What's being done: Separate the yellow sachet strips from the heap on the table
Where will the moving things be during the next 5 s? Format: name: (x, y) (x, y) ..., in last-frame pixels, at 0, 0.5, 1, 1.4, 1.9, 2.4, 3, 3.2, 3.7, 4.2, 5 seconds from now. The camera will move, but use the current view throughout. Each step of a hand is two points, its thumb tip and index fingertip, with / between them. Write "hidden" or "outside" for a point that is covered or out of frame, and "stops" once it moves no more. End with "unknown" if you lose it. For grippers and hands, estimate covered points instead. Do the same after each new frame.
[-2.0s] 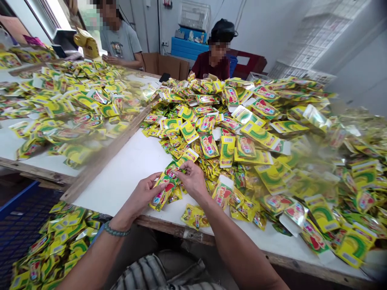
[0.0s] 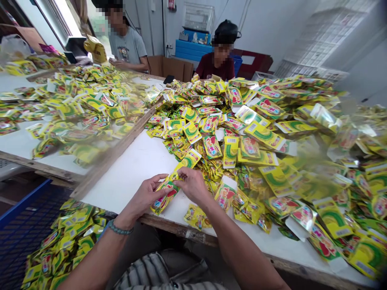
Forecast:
yellow watermelon-print box: (190, 160) (190, 160) (190, 160) (175, 159) (171, 159) (165, 184) (168, 188) (167, 188) (162, 192) (166, 194) (163, 188)
small green sachet: hidden hidden hidden hidden hidden (181, 164) (178, 175) (177, 176) (174, 179) hidden hidden
small yellow sachet: hidden hidden hidden hidden hidden hidden hidden hidden (184, 175) (180, 175) (177, 171)
left hand: (173, 188)/(173, 177) (172, 187)/(171, 178) (129, 147)/(113, 135) (181, 173)/(181, 162) (170, 168)/(169, 158) (171, 176)/(168, 171) (172, 180)/(168, 172) (172, 182)/(168, 172) (170, 184)/(167, 175) (171, 186)/(171, 177) (169, 180)/(169, 173)
right hand: (175, 180)/(178, 179) (169, 181)/(166, 176) (203, 160)/(200, 157) (191, 165)/(186, 162) (192, 166)/(190, 165) (186, 162)/(189, 163) (196, 189)/(191, 179) (196, 181)/(196, 181) (192, 169)/(195, 172) (183, 172)/(187, 176) (176, 174)/(181, 170)

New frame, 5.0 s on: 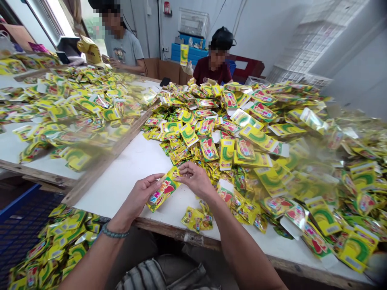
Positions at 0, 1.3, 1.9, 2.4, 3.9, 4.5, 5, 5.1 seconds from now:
left hand: (166, 183)/(167, 176) (89, 123)/(46, 110) (113, 133)/(79, 132) (112, 127)/(85, 120) unknown
right hand: (173, 177)/(178, 173) (180, 169)/(182, 162) (179, 177)/(176, 168) (172, 180)/(169, 183) (167, 199)/(164, 196) (191, 173)/(188, 167) (179, 172)/(181, 170) (182, 171)/(186, 173)

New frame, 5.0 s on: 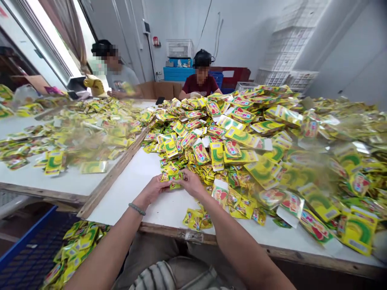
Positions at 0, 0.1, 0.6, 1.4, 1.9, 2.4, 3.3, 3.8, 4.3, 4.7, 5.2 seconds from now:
yellow watermelon-print box: hidden hidden (174, 156) (174, 156) (178, 157) (172, 171) (170, 185) (166, 188) (120, 183) (82, 178) (82, 178)
bunch of yellow-green sachets: (173, 180) (174, 179) (175, 179) (175, 180) (191, 171) (200, 163) (180, 172) hidden hidden hidden hidden
left hand: (174, 181)/(172, 178) (174, 180)/(170, 179) (175, 182)/(173, 178) (176, 176)/(176, 181) (180, 166)/(176, 152) (175, 173)/(174, 170) (175, 179)/(175, 177) (173, 179)/(173, 179) (132, 156)/(126, 152) (170, 172)/(171, 169) (169, 170)/(171, 169)
right hand: (176, 178)/(178, 176) (179, 176)/(183, 178) (178, 176)/(181, 174) (178, 175)/(180, 173) (187, 169)/(190, 167) (195, 162)/(196, 160) (181, 173)/(182, 167) (173, 181)/(174, 171) (184, 179)/(180, 173) (184, 193)/(178, 182) (187, 173)/(183, 175)

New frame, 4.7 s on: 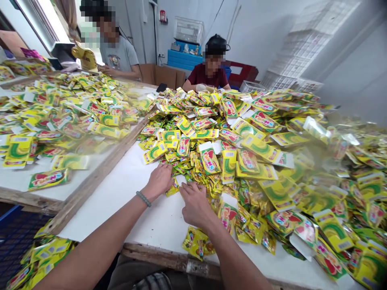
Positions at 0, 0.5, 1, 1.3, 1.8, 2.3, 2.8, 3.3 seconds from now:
yellow watermelon-print box: (155, 152) (155, 152) (155, 152) (155, 152) (155, 152) (159, 157) (165, 188) (168, 193)
bunch of yellow sachets: hidden hidden (191, 185) (181, 192) (182, 191) (183, 189) (186, 195) (192, 186)
left hand: (169, 177)/(171, 172) (169, 175)/(171, 173) (168, 176)/(170, 174) (179, 191)/(180, 188) (178, 185)/(174, 180) (166, 165)/(158, 149) (164, 179)/(161, 168) (173, 188)/(170, 183)
right hand: (185, 206)/(179, 190) (191, 182)/(186, 184) (187, 183)/(189, 179) (184, 185)/(182, 181) (182, 186)/(182, 184) (183, 184)/(184, 183) (186, 191)/(186, 188) (191, 182)/(192, 179)

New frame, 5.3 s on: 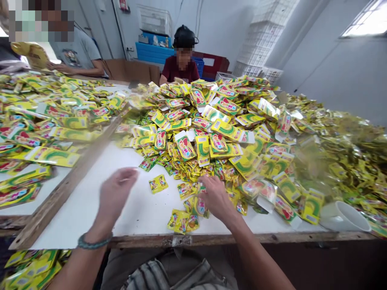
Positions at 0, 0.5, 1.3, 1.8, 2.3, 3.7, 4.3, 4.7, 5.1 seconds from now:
yellow watermelon-print box: (203, 201) (124, 194) (140, 200) (116, 196) (128, 193) hidden hidden hidden hidden
yellow watermelon-print box: (185, 147) (185, 147) (185, 147) (185, 147) (185, 147) (182, 148) (149, 178) (149, 186) (150, 199)
small yellow sachet: (158, 184) (157, 184) (159, 186) (134, 178) (147, 176) hidden hidden hidden hidden
small green sachet: (148, 164) (148, 164) (148, 164) (144, 166) (159, 166) hidden hidden hidden hidden
small green sachet: hidden hidden hidden hidden hidden hidden hidden (170, 169) (170, 186)
left hand: (141, 172)/(137, 170) (138, 182)/(132, 180) (153, 191)/(153, 185) (129, 182)/(129, 178) (140, 182)/(143, 176) unknown
right hand: (201, 191)/(199, 184) (168, 188)/(153, 184) (160, 187)/(158, 184) (148, 169)/(141, 163) (160, 165)/(161, 157) (185, 159)/(188, 147) (173, 166)/(171, 168) (176, 164)/(175, 166) (177, 177)/(167, 181)

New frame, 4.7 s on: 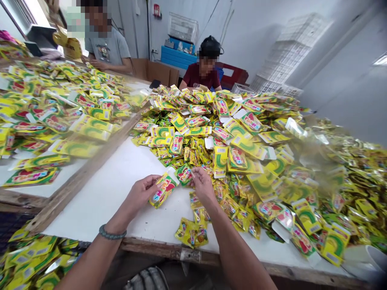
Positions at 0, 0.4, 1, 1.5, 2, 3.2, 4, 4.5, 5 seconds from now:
yellow watermelon-print box: (163, 189) (163, 203) (171, 204) (173, 207) (175, 197) (175, 207) (171, 210) hidden hidden
small green sachet: (184, 175) (182, 193) (191, 184) (189, 190) (187, 183) hidden hidden hidden hidden
small yellow sachet: (185, 231) (185, 231) (185, 231) (185, 231) (186, 230) (193, 194) hidden hidden hidden
left hand: (166, 184)/(165, 179) (171, 192)/(171, 192) (179, 193)/(176, 193) (182, 197)/(178, 191) (183, 190)/(177, 183) (182, 195)/(182, 191) (185, 196)/(183, 192) (134, 152)/(122, 146) (189, 171)/(181, 174)
right hand: (192, 171)/(190, 173) (190, 185)/(180, 187) (194, 181)/(198, 187) (192, 189)/(196, 193) (184, 235)/(193, 229) (193, 189)/(188, 189) (175, 202)/(174, 182) (200, 201)/(194, 193) (203, 183)/(196, 180)

